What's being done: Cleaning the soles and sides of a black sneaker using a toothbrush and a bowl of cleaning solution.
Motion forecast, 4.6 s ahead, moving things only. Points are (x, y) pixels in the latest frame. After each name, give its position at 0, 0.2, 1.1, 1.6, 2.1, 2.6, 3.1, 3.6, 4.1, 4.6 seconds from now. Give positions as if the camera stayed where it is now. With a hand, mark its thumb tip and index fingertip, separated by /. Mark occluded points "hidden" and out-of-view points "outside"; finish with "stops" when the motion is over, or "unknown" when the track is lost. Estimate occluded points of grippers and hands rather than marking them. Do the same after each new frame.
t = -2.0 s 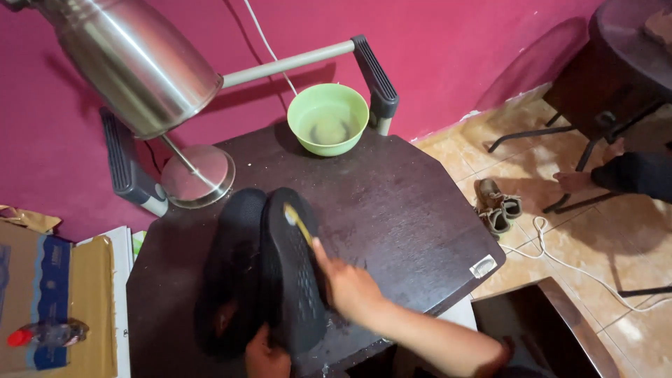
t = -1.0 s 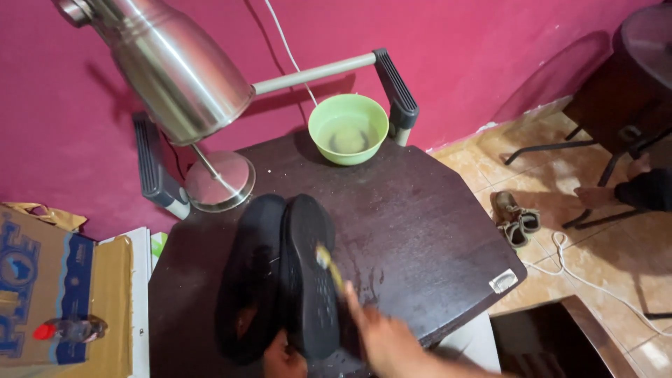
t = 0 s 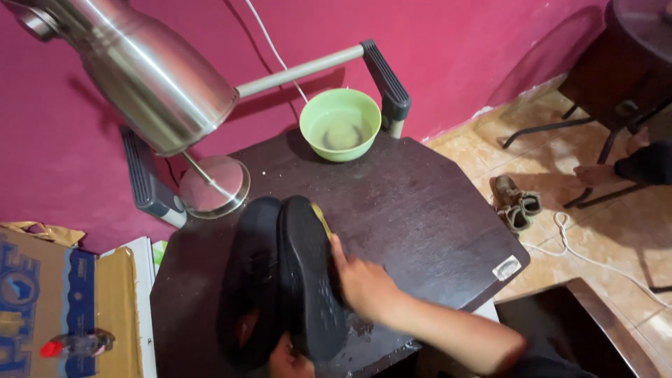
black sneaker: (311, 278) (309, 278) (306, 278) (304, 276) (307, 275) (306, 275) (333, 279) (338, 279) (329, 275) (325, 279)
yellow toothbrush: (327, 228) (343, 280) (335, 261) (337, 271) (331, 273) (313, 267) (360, 253) (373, 281) (355, 324) (336, 369)
left hand: (304, 343)/(297, 323) (301, 352)/(293, 329) (298, 351)/(300, 326) (293, 350)/(296, 327) (296, 351)/(302, 324) (295, 352)/(299, 321) (300, 333)/(296, 319) (301, 327)/(301, 325) (306, 330)/(300, 312) (300, 341)/(279, 309)
right hand: (352, 280)/(336, 238) (377, 343)/(355, 291) (360, 322)/(344, 277) (368, 334)/(348, 286) (359, 349)/(343, 293) (359, 287)/(329, 272) (404, 288)/(373, 266) (414, 314)/(392, 294) (409, 332)/(378, 315) (391, 356)/(357, 343)

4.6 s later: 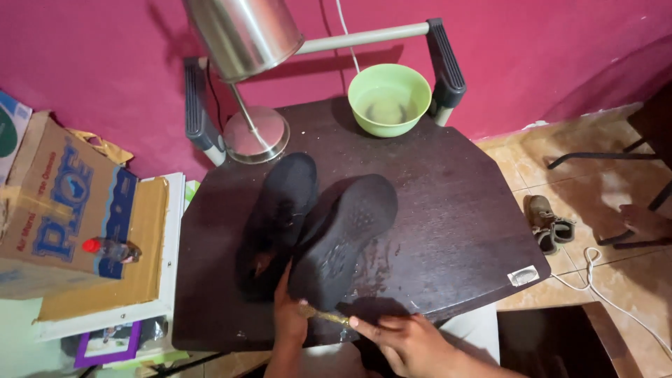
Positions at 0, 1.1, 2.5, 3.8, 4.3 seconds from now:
black sneaker: (339, 242) (345, 242) (344, 241) (360, 240) (365, 240)
yellow toothbrush: (335, 317) (340, 302) (360, 288) (422, 282) (417, 288)
left hand: (305, 290)/(291, 258) (308, 286)/(299, 253) (298, 278)/(299, 258) (322, 240)/(334, 224) (329, 234)/(341, 217)
right hand: (389, 320)/(359, 299) (384, 316)/(363, 296) (410, 300)/(386, 290) (497, 301)/(460, 280) (518, 308)/(465, 284)

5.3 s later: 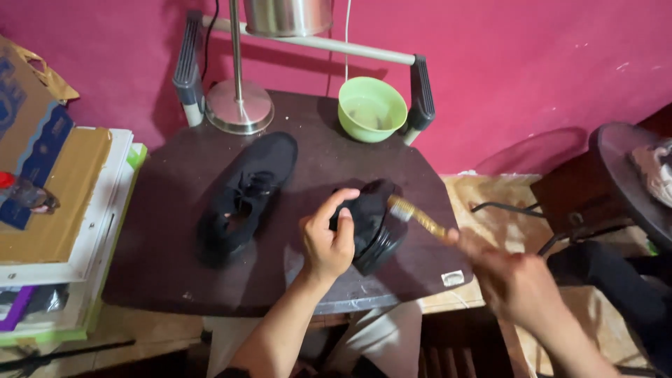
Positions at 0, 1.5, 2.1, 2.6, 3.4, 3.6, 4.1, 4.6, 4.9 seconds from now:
black sneaker: (369, 224) (367, 248) (395, 245) (403, 248) (416, 231) (421, 236) (416, 235) (357, 225) (330, 213)
yellow toothbrush: (428, 223) (413, 263) (436, 289) (455, 271) (431, 292) (448, 269) (468, 249) (391, 253) (362, 224)
left hand: (342, 215)/(354, 197) (339, 238)/(349, 226) (375, 226)/(386, 216) (381, 235)/(394, 228) (400, 196)/(413, 193) (405, 196)/(420, 195) (396, 199)/(411, 198) (336, 186)/(342, 185) (307, 169)/(311, 167)
right hand: (483, 279)/(454, 247) (451, 318)/(440, 285) (471, 345)/(465, 309) (492, 335)/(476, 293) (477, 341)/(466, 312) (486, 332)/(478, 297) (504, 311)/(493, 281) (441, 274)/(427, 257) (391, 259)/(387, 240)

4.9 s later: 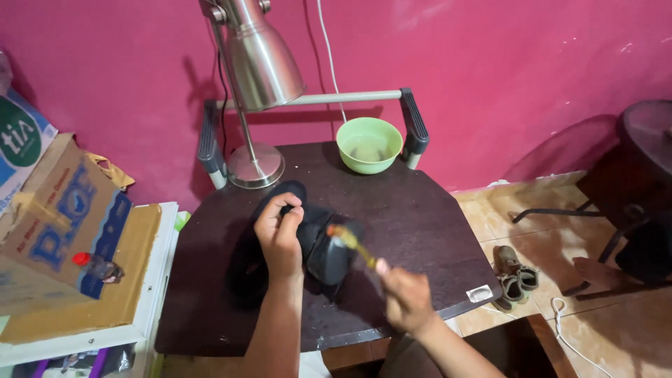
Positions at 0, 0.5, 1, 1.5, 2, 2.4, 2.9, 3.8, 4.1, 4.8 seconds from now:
black sneaker: (323, 245) (320, 234) (321, 215) (324, 210) (330, 217) (334, 226) (344, 222) (355, 219) (373, 215) (391, 223)
yellow toothbrush: (362, 250) (353, 257) (338, 270) (353, 237) (361, 222) (372, 181) (438, 193) (407, 212) (402, 272) (427, 233)
left hand: (297, 210)/(300, 208) (292, 197)/(290, 193) (312, 160)/(317, 150) (320, 153)/(329, 146) (329, 161)/(339, 152) (336, 169)/(346, 160) (336, 160)/(340, 167) (355, 157)/(351, 169) (403, 152)/(394, 164) (435, 189)/(414, 192)
right hand: (397, 279)/(386, 261) (389, 274)/(373, 262) (377, 278)/(356, 270) (395, 244)/(367, 236) (411, 233)/(376, 223) (422, 202)/(391, 191) (473, 226)/(451, 210) (454, 245)/(429, 226) (445, 286)/(419, 273) (456, 272)/(441, 253)

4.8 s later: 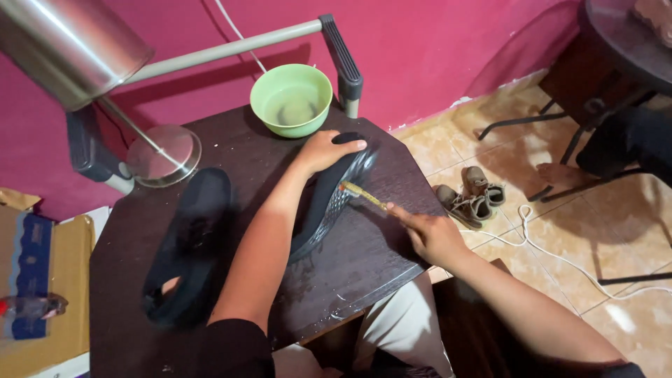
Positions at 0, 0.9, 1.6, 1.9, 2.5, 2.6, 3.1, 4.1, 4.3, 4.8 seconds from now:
black sneaker: (327, 196) (335, 195) (324, 214) (321, 232) (316, 241) (311, 244) (280, 270) (265, 298) (264, 300) (266, 282)
yellow toothbrush: (371, 198) (367, 216) (446, 159) (385, 243) (417, 193) (424, 197) (436, 163) (293, 224) (290, 248) (299, 214)
left hand: (369, 147)/(349, 153) (379, 154)/(355, 153) (344, 163)/(319, 150) (336, 217)/(309, 188) (332, 232)/(291, 209) (328, 234)/(287, 212) (304, 326)/(281, 301) (290, 358)/(257, 351) (290, 358)/(261, 356) (291, 346)/(270, 340)
right hand: (407, 235)/(387, 218) (411, 241)/(394, 226) (456, 209)/(452, 188) (435, 254)/(411, 243) (458, 228)/(439, 210) (458, 237)/(439, 225) (451, 190)/(446, 169) (330, 252)/(306, 232) (338, 254)/(304, 243) (341, 250)/(323, 243)

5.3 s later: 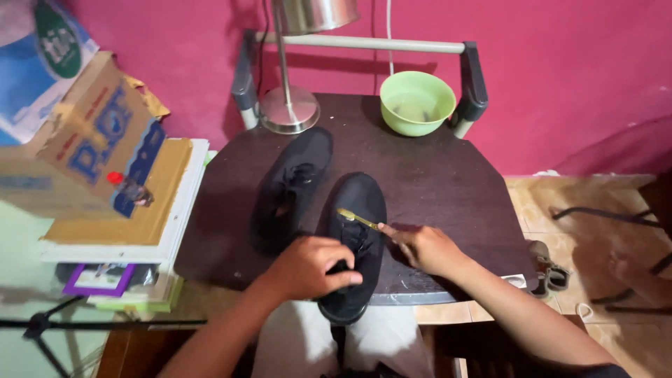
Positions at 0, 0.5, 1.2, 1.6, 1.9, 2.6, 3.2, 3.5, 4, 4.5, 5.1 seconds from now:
yellow toothbrush: (365, 222) (373, 220) (364, 223) (371, 213) (385, 187) (390, 202) (371, 221) (386, 200) (380, 213) (384, 202) (384, 203)
left hand: (361, 277)/(353, 266) (325, 274)/(341, 254) (316, 277)/(334, 261) (305, 267)/(341, 240) (303, 266)/(339, 238) (303, 273)/(338, 242) (312, 266)/(336, 242) (304, 269)/(337, 242) (305, 272)/(338, 240) stops
right hand: (401, 246)/(385, 238) (411, 235)/(395, 226) (408, 236)/(383, 211) (405, 230)/(387, 216) (407, 213)/(395, 203) (416, 222)/(402, 211) (408, 225)/(396, 227) (411, 216)/(398, 204) (410, 226)/(392, 214) (417, 220)/(398, 209) (411, 221)/(396, 208)

